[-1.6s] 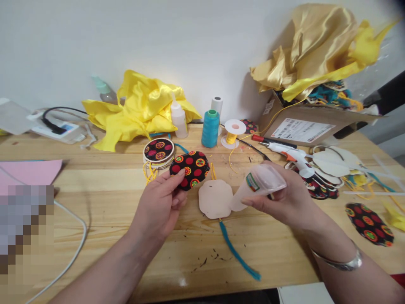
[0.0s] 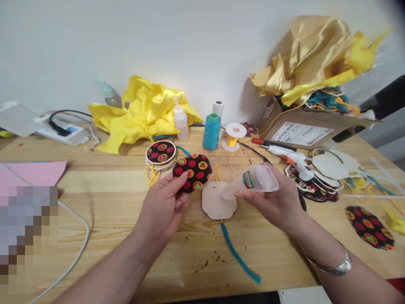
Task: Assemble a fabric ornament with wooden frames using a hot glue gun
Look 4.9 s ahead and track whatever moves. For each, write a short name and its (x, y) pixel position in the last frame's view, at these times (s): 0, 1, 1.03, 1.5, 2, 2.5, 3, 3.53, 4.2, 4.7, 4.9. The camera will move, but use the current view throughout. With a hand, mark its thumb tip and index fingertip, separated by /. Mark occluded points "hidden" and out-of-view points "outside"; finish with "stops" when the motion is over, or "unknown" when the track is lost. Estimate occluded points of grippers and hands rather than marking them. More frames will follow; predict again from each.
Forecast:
translucent glue bottle with green label: (251, 181) (294, 169) (297, 167) (277, 143) (198, 130) (178, 132) (186, 129) (190, 131) (193, 134) stops
black fabric piece with red and orange dots: (192, 172) (186, 168) (186, 168) (184, 168) (228, 262) (236, 256) (237, 253) (233, 247) (213, 184) (219, 187) (218, 190)
left hand: (194, 174)/(185, 179) (188, 170)/(177, 179) (188, 170)/(177, 179) (187, 169)/(179, 176) (229, 276)/(241, 275) (224, 271)/(237, 265) (226, 275)/(241, 266) (221, 251)/(236, 247) (208, 182)/(210, 180) (208, 182)/(208, 184) (209, 184)/(207, 186)
right hand: (234, 192)/(248, 183) (285, 181)/(290, 158) (290, 181)/(295, 156) (304, 151)/(290, 134) (216, 140)/(196, 121) (177, 148)/(177, 139) (187, 140)/(190, 140) (190, 143)/(196, 137) (224, 177)/(227, 185) (230, 178)/(233, 188) (231, 183)/(235, 190)

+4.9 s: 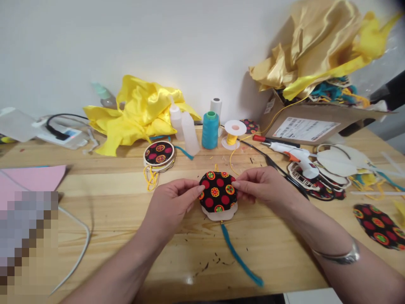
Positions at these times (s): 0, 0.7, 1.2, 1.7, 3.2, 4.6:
black fabric piece with red and orange dots: (218, 192) (221, 200) stops
left hand: (207, 186)/(206, 187) (207, 194)/(207, 200) (209, 196)/(207, 202) (208, 196)/(206, 201) (208, 197)/(205, 201) (217, 208)/(218, 202)
right hand: (231, 184)/(235, 191) (235, 193)/(243, 198) (235, 193)/(242, 198) (236, 195)/(242, 200) (234, 194)/(241, 199) (232, 201)/(224, 197)

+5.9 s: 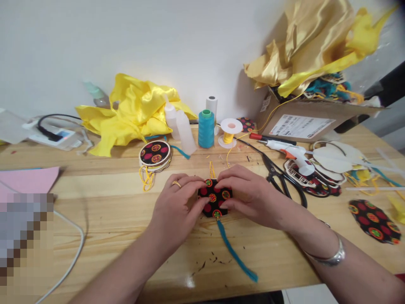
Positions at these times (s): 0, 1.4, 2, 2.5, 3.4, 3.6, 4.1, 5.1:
left hand: (205, 193)/(208, 186) (211, 204)/(215, 192) (208, 199)/(215, 186) (211, 202)/(214, 193) (206, 197)/(210, 195) (199, 191)/(206, 182) (200, 191)/(209, 180) (200, 191)/(206, 182)
right hand: (224, 201)/(216, 193) (231, 189)/(224, 191) (228, 195)/(219, 193) (226, 200)/(219, 196) (225, 198)/(221, 196) (227, 192)/(221, 184) (226, 191)/(217, 182) (222, 201)/(219, 184)

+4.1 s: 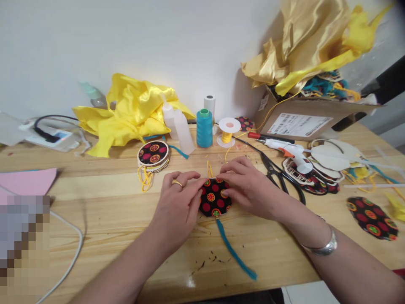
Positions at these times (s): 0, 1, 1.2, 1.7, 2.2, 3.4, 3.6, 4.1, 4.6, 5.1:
left hand: (199, 190)/(208, 180) (198, 191)/(204, 182) (189, 181)/(192, 168) (190, 177)/(189, 167) (195, 180)/(194, 169) (213, 197)/(217, 181) (215, 202)/(219, 188) (216, 204)/(221, 187) (212, 197)/(215, 182) (208, 191)/(211, 178)
right hand: (224, 190)/(216, 181) (220, 201)/(217, 184) (221, 199)/(219, 165) (215, 223)/(210, 171) (214, 214)/(210, 169) (222, 180)/(218, 175) (221, 183)/(218, 182) (221, 182)/(220, 185) (223, 177)/(224, 189) (220, 180)/(219, 190)

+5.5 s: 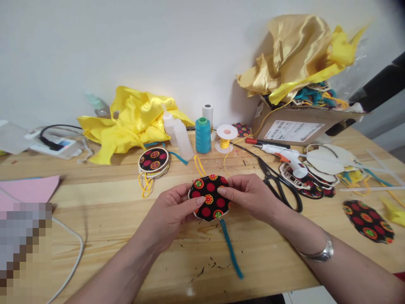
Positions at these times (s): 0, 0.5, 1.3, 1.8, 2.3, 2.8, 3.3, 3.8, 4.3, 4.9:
black fabric piece with red and orange dots: (210, 198) (209, 209) (212, 216) (202, 193) (205, 193) (206, 196) (204, 192) (205, 194) (210, 204) (217, 219)
wooden ornament frame with teal tassel and yellow loop: (210, 199) (209, 209) (212, 216) (202, 194) (205, 195) (206, 198) (204, 193) (205, 196) (210, 206) (217, 219)
left hand: (208, 196)/(211, 185) (204, 193)/(207, 192) (211, 200)/(217, 196) (196, 183)/(198, 180) (196, 183)/(200, 182) (210, 200)/(210, 192) (207, 194)/(207, 188) (208, 197)/(208, 191) (213, 208)/(216, 199) (219, 224)/(225, 213)
right hand: (216, 190)/(217, 197) (214, 198)/(224, 209) (214, 191)/(219, 201) (212, 191)/(210, 196) (214, 191)/(219, 199) (215, 193)/(220, 202) (214, 200)/(227, 211) (217, 185)/(218, 195) (218, 182)/(216, 190) (215, 194)/(217, 200)

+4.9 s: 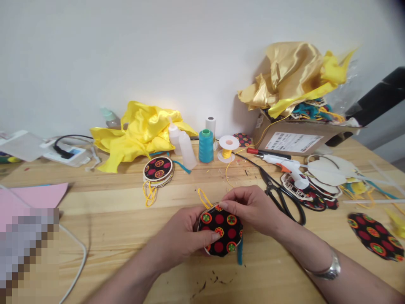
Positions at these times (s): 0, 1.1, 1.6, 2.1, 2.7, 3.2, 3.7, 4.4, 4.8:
black fabric piece with red and orange dots: (220, 231) (223, 229) (222, 228) (223, 217) (221, 215) (218, 208) (216, 201) stops
wooden ornament frame with teal tassel and yellow loop: (220, 231) (223, 229) (222, 228) (223, 217) (221, 215) (218, 208) (216, 197) stops
left hand: (222, 235)/(228, 224) (220, 220)/(228, 216) (216, 210)/(221, 212) (217, 212)/(218, 217) (214, 208)/(218, 209) (209, 204)/(214, 202) (195, 207)/(205, 194) stops
right hand: (218, 204)/(220, 210) (219, 205)/(220, 208) (219, 206)/(220, 209) (223, 195)/(223, 198) (223, 191)/(219, 196) (223, 194)/(225, 201) (231, 195)/(227, 187) stops

